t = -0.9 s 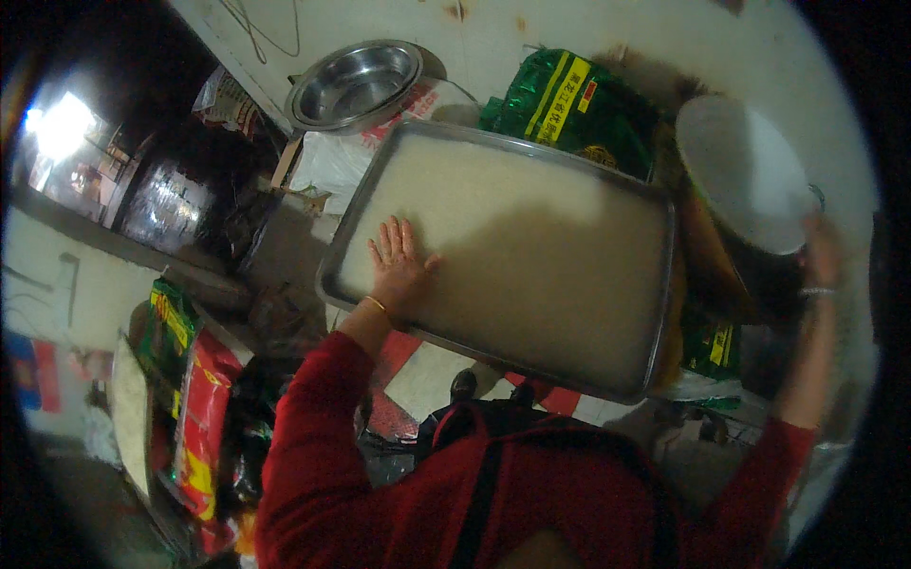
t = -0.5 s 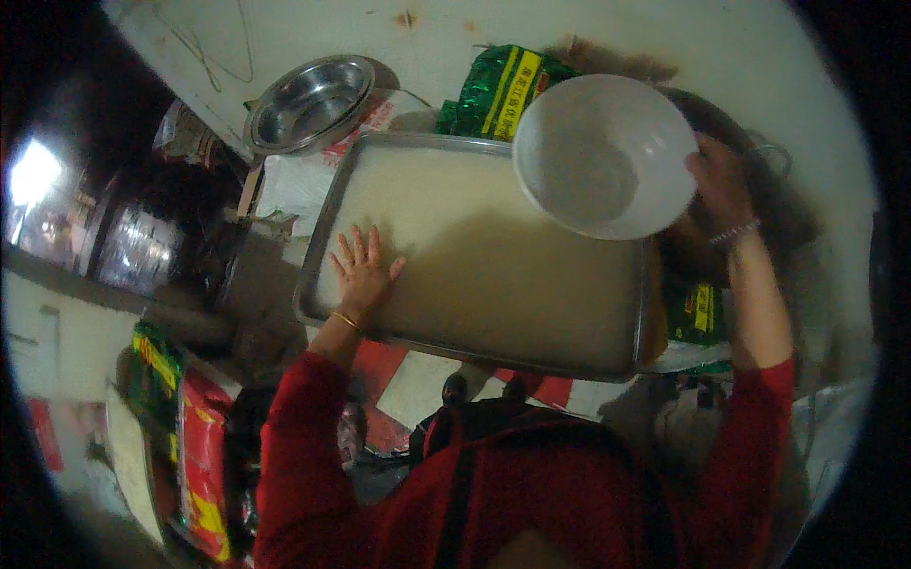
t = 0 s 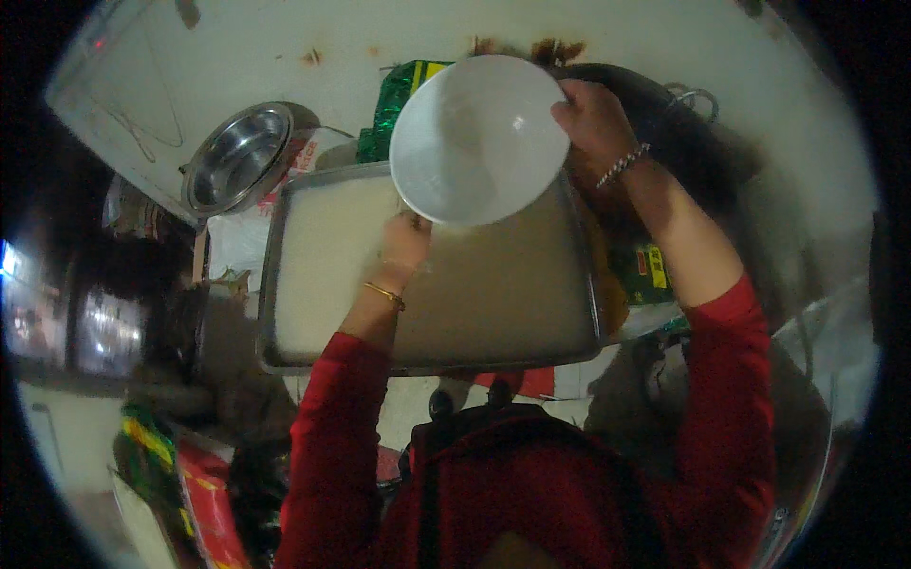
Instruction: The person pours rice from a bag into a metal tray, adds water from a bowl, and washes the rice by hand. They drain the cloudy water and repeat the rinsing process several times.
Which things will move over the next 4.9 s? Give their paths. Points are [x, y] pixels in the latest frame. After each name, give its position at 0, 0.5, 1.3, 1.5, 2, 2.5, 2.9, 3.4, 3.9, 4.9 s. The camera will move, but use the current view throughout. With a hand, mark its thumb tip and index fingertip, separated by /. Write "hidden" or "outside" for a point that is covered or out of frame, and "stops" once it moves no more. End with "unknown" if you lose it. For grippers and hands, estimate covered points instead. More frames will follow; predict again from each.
white plastic bowl: [480, 139] [653, 113] [657, 168] [657, 168] [657, 168] hidden hidden hidden hidden hidden
left hand: [429, 214]/[425, 221] [434, 238]/[431, 240] [305, 459]/[301, 460] [273, 475]/[247, 452] unknown
right hand: [555, 105]/[560, 103] [703, 132]/[707, 133] [660, 138]/[654, 130] [726, 141]/[683, 94] [197, 414]/[183, 392] [195, 397]/[177, 390] [288, 457]/[289, 455] [323, 418]/[323, 413] [339, 370]/[339, 364] [359, 383]/[357, 376]

